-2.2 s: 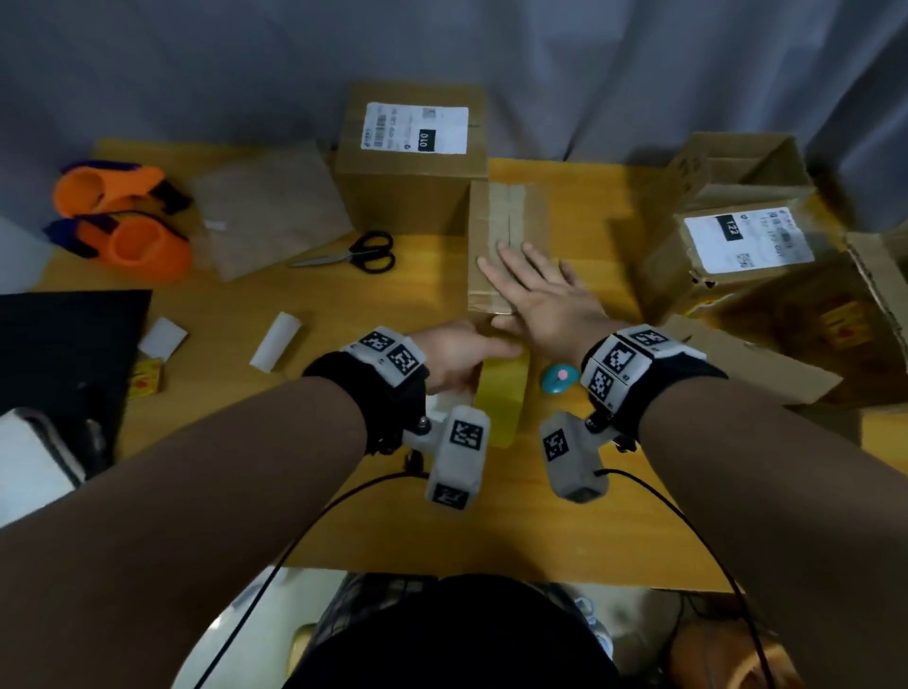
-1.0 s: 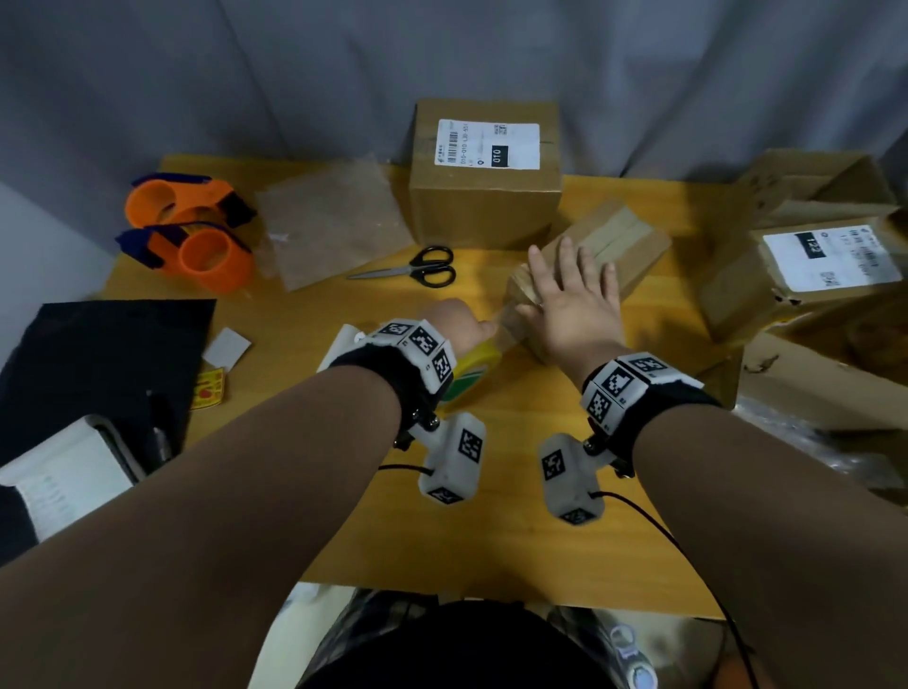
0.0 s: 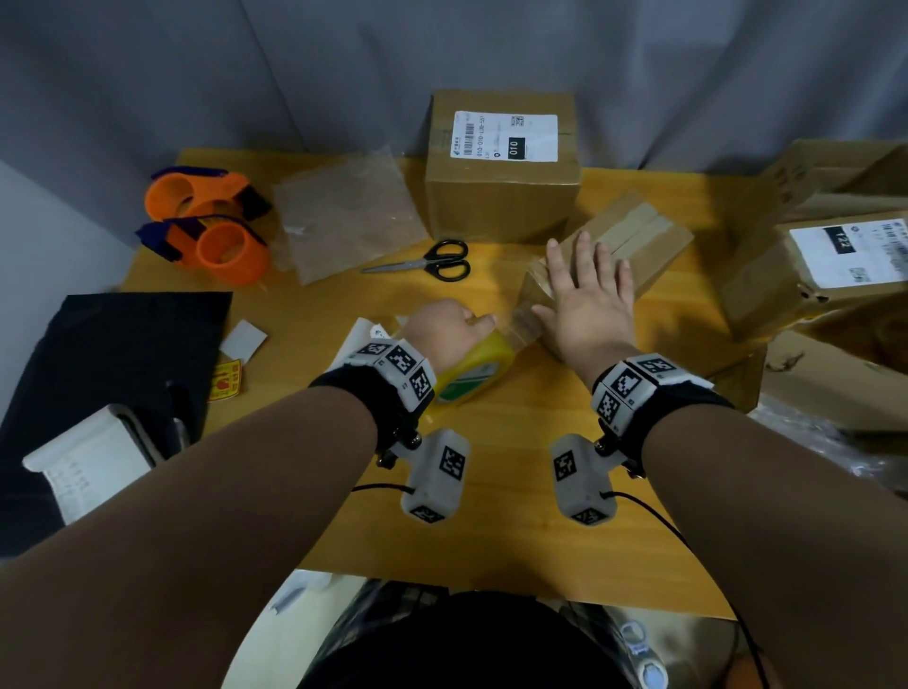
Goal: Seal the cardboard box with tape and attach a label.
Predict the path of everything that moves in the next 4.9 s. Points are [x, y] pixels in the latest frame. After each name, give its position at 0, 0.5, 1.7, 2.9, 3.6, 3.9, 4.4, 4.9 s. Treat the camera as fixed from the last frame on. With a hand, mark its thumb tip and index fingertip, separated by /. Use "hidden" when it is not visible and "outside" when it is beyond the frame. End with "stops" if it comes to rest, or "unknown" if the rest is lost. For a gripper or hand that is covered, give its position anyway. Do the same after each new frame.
yellow tape roll: [475, 368] [476, 362] [474, 372] [483, 352] [484, 348] [482, 350] [468, 357] [448, 368]
black-handled scissors: [430, 261] [430, 261] [421, 260] [611, 389] [575, 364] [573, 371] [547, 391] [547, 391]
left hand: [494, 315]/[468, 336] [506, 296]/[479, 333] [394, 247]/[399, 267] [517, 320]/[492, 315] [520, 328]/[493, 326] [515, 318]/[487, 317] [502, 321]/[491, 319] [467, 311]/[466, 316]
right hand: [536, 298]/[554, 238] [540, 288]/[557, 239] [426, 268]/[435, 253] [589, 392]/[601, 407] [550, 364]/[555, 366] [543, 373]/[566, 388] [556, 348]/[581, 371] [520, 281]/[549, 229]

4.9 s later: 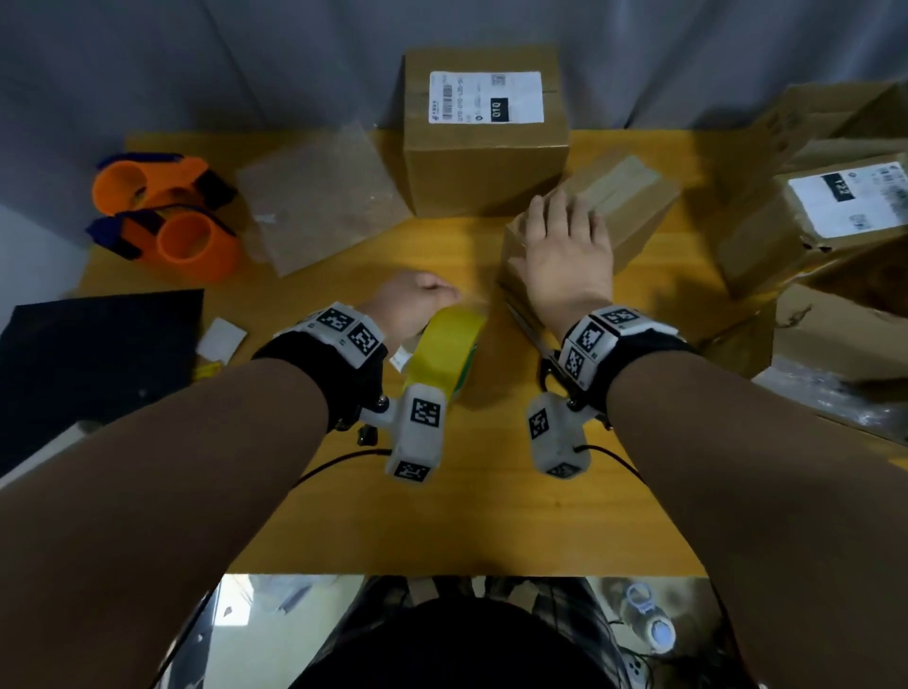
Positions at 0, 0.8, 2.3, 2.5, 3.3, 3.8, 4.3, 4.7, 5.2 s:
small taped cardboard box: [603, 224] [596, 224] [596, 224] [596, 224] [606, 220] [538, 220] [514, 220] [509, 230] [503, 252]
yellow tape roll: [445, 352] [444, 354] [439, 368] [438, 372] [468, 329] [373, 216] [371, 238] [373, 265] [373, 265]
white 010 shipping label: [400, 359] [400, 359] [400, 359] [400, 359] [400, 359] [400, 359] [400, 359] [400, 359] [439, 310]
left hand: [462, 290]/[461, 296] [461, 293]/[456, 294] [462, 285]/[459, 311] [460, 289]/[456, 312] [490, 231]/[463, 245] [404, 260]/[404, 204] [423, 306]/[416, 277] [395, 344]/[423, 319] [415, 278]/[414, 284]
right hand: [514, 254]/[541, 196] [482, 263]/[495, 230] [463, 297]/[462, 288] [459, 294]/[462, 298] [559, 231]/[549, 234] [506, 265]/[515, 223] [482, 262]/[495, 231] [493, 279]/[477, 252] [489, 295]/[476, 288]

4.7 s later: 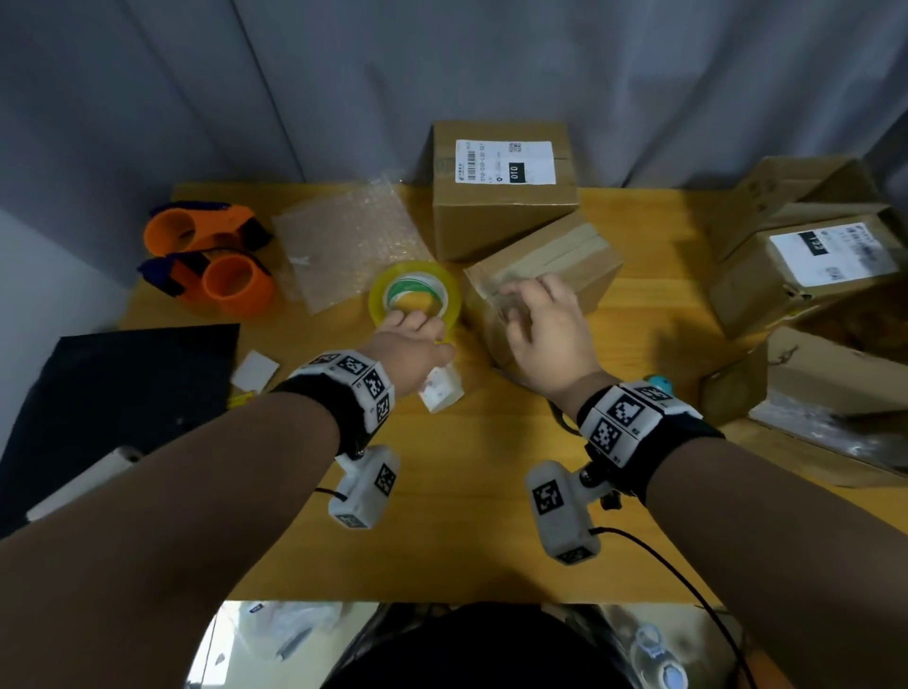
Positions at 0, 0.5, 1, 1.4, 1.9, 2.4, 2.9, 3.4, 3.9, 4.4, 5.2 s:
small taped cardboard box: [545, 278] [544, 299] stops
white 010 shipping label: [441, 388] [464, 350] [466, 371] [464, 376] [447, 297] [509, 239] [503, 249] [491, 229] [495, 219] [490, 228] [532, 184]
left hand: [421, 376]/[447, 354] [444, 316]/[442, 322] [441, 385]/[456, 324] [459, 362]/[453, 353] [430, 268]/[440, 267] [481, 212]/[485, 221] [490, 205]/[496, 210] [489, 185]/[502, 188] [490, 185]/[503, 195] [493, 183]/[473, 194] [461, 182]/[466, 198]
right hand: [515, 318]/[501, 294] [512, 332]/[499, 325] [490, 355]/[487, 354] [484, 395]/[485, 392] [506, 312]/[519, 344] [525, 201]/[520, 213] [502, 212]/[497, 222] [495, 189]/[505, 191] [512, 194]/[508, 200] [515, 213]/[490, 208] [556, 185]/[560, 180]

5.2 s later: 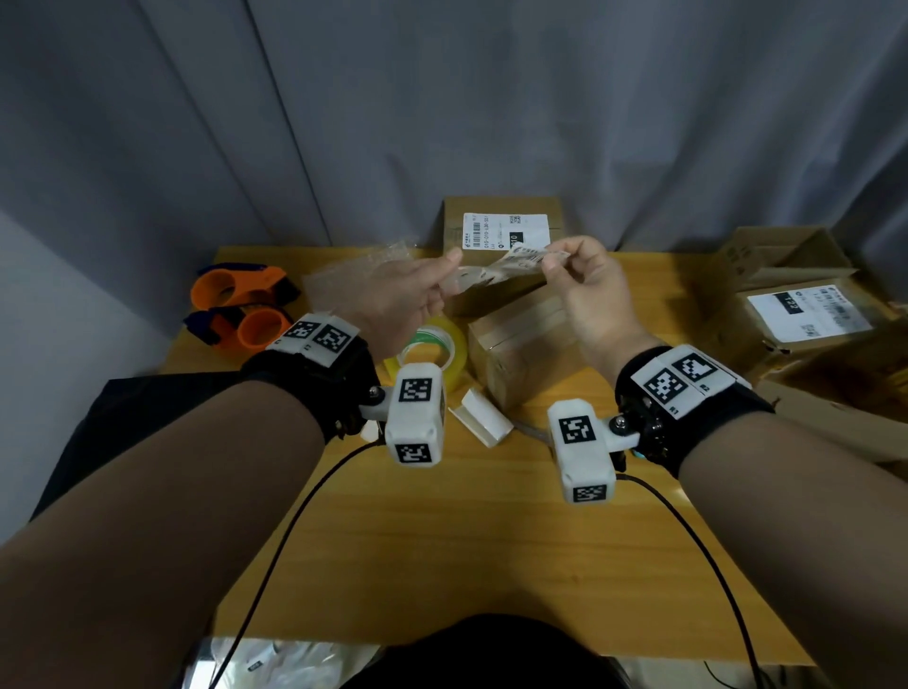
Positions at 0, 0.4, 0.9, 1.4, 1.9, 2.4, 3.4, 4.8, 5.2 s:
white 010 shipping label: [516, 261] [557, 274] [535, 330] [527, 331] [551, 294] [556, 266] [543, 317] [533, 327] [558, 314]
white label backing paper: [471, 278] [451, 302] [450, 399] [432, 413] stops
left hand: [463, 255]/[468, 267] [405, 289]/[410, 282] [442, 422]/[440, 419] [428, 363]/[428, 373] [532, 317]/[537, 301] [521, 285]/[505, 274] [519, 319]/[503, 317] [502, 329]/[475, 324] [470, 326]/[471, 331]
right hand: [544, 257]/[546, 254] [590, 261]/[605, 254] [553, 315]/[560, 314] [517, 319]/[541, 308] [554, 278]/[563, 269] [582, 251]/[612, 259] [578, 300]/[585, 305] [533, 388]/[534, 294] [490, 410]/[485, 321]

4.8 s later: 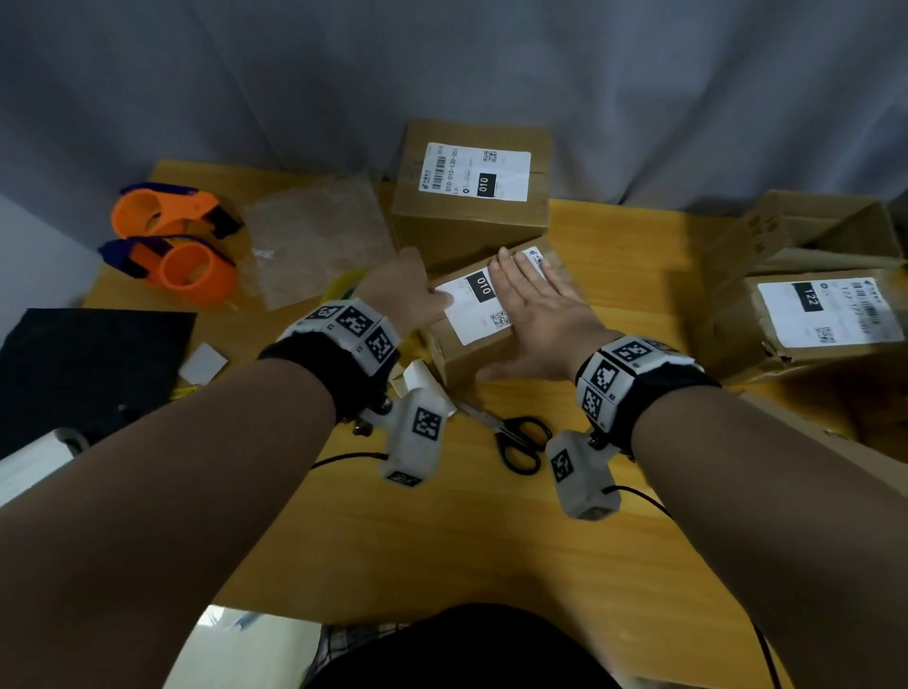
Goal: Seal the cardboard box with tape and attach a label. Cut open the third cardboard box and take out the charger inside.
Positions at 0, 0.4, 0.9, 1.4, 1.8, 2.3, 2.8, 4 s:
small taped cardboard box: [494, 313] [494, 313] [494, 313] [494, 313] [510, 306] [599, 308] [632, 248] [624, 213]
white 010 shipping label: [487, 298] [513, 288] [503, 298] [487, 304] [506, 304] [606, 304] [621, 233] [630, 189]
left hand: [451, 297]/[424, 287] [411, 291]/[415, 295] [491, 345]/[473, 284] [455, 378]/[457, 296] [476, 370]/[455, 271] [590, 357]/[594, 248] [540, 248]/[534, 202] [667, 295]/[667, 248]
right hand: [475, 373]/[495, 257] [421, 394]/[429, 287] [479, 313]/[487, 268] [508, 296]/[534, 249] [481, 353]/[485, 290] [614, 362]/[612, 246] [648, 270]/[638, 183] [781, 284]/[762, 278]

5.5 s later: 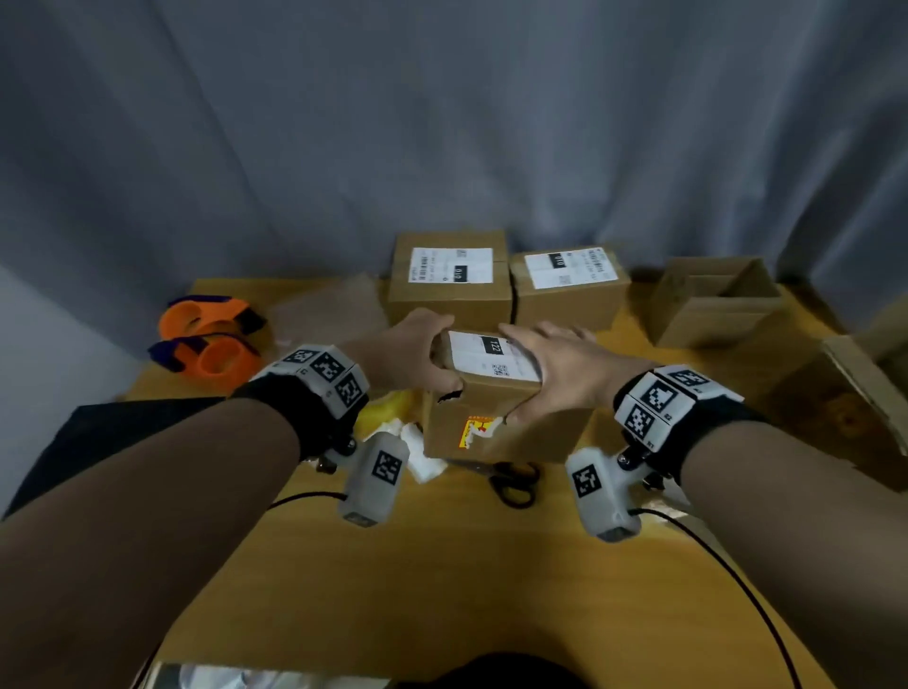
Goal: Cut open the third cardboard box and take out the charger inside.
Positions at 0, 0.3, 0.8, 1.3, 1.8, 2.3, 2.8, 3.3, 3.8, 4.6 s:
cardboard box with 122 label: [506, 393] [454, 412] [471, 374] [513, 357] [505, 366] [505, 367] [494, 384] [508, 388] stops
small teal box cutter: [587, 469] [587, 469] [587, 469] [566, 458] [546, 448] [588, 372] [570, 359] [570, 363] [564, 354] [571, 364]
left hand: [462, 387]/[445, 327] [394, 439]/[396, 353] [434, 380]/[421, 357] [489, 388]/[465, 309] [453, 387]/[452, 327] [466, 357]/[457, 330] [446, 404]/[454, 330] [503, 413]/[513, 334] stops
right hand: [505, 422]/[502, 321] [430, 453]/[435, 347] [500, 376]/[524, 304] [575, 460]/[575, 468] [546, 445]/[553, 434] [589, 364]/[600, 354] [573, 360]/[573, 340] [574, 356]/[577, 351] [563, 345]/[566, 344] [570, 354]/[568, 353]

